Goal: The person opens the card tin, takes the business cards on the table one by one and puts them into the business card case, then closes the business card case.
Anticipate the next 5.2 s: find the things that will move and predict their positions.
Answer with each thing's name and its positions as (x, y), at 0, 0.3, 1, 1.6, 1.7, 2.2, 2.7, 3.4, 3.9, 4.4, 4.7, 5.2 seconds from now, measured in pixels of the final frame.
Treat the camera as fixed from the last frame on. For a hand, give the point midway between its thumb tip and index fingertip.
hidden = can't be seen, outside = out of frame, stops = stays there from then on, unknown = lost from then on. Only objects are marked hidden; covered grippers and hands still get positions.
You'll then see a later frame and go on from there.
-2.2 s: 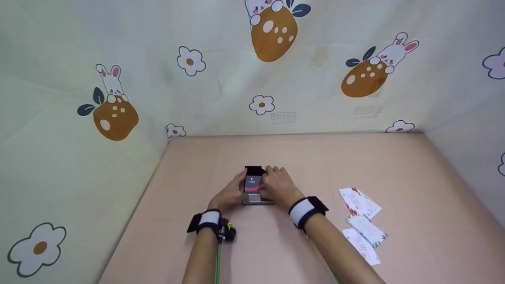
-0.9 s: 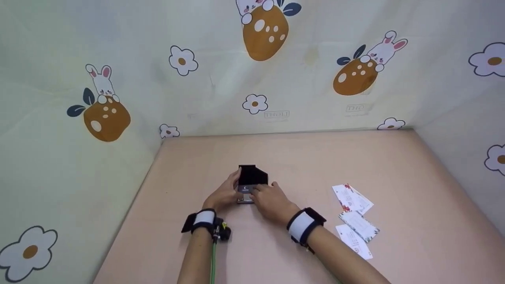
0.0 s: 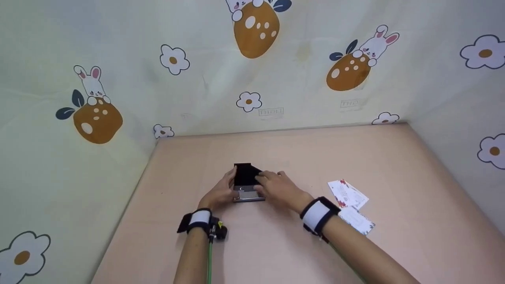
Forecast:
white business card with red flowers: (342, 195) (342, 195) (342, 195) (342, 195) (342, 195) (343, 196) (343, 193) (332, 190) stops
right hand: (253, 185) (272, 177) (312, 185) (336, 188) (338, 188) (334, 190) (342, 190) (335, 191) (338, 192) (337, 192) (338, 192) (333, 190)

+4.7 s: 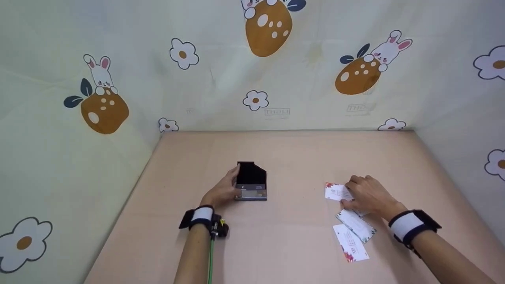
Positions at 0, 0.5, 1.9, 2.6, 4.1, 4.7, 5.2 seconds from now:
white business card with red flowers: (340, 192) (336, 190) (287, 175) (267, 177) (249, 181) stops
right hand: (340, 196) (335, 194) (289, 179) (270, 181) (252, 183) (246, 184) (241, 195)

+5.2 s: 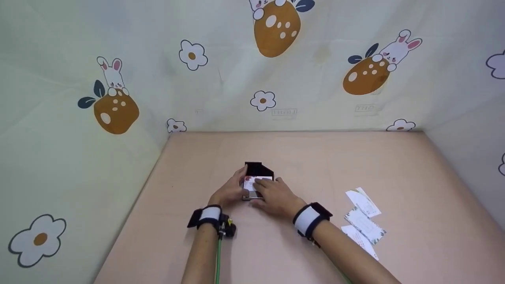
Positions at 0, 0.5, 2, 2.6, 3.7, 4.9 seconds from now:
right hand: (249, 195) (249, 200) (269, 207) (304, 213) (348, 247) (346, 245)

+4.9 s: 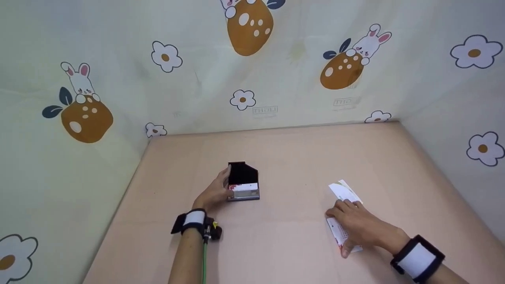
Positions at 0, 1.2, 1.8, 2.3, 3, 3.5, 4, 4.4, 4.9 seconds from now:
white business card with red flowers: (340, 234) (334, 245) (298, 214) (277, 193) (261, 180) (250, 174) (248, 176) (244, 178) (244, 178)
right hand: (331, 237) (325, 228) (308, 204) (289, 187) (274, 176) (262, 172) (259, 173) (256, 175) (255, 175)

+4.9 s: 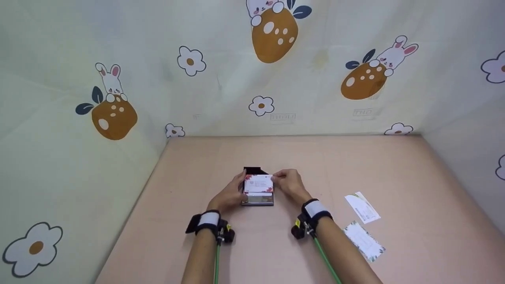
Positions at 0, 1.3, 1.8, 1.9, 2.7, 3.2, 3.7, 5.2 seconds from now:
white business card with red flowers: (259, 184) (258, 185) (256, 185) (256, 186) (256, 191) stops
right hand: (270, 181) (268, 180) (263, 194) (263, 196) (263, 204) (263, 206) (275, 211) (357, 249)

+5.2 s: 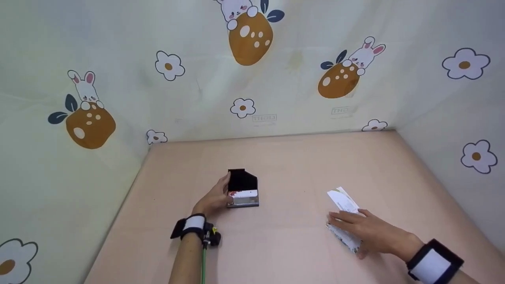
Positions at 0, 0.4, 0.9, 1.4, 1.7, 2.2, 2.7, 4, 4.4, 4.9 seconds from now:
white business card with green leaf border: (346, 237) (347, 237) (351, 237) (362, 241) (350, 240) (323, 233) (300, 214) (266, 178) (253, 176) (245, 180)
right hand: (340, 241) (342, 241) (346, 239) (350, 228) (347, 228) (329, 225) (310, 210) (275, 177) (263, 176) (256, 178)

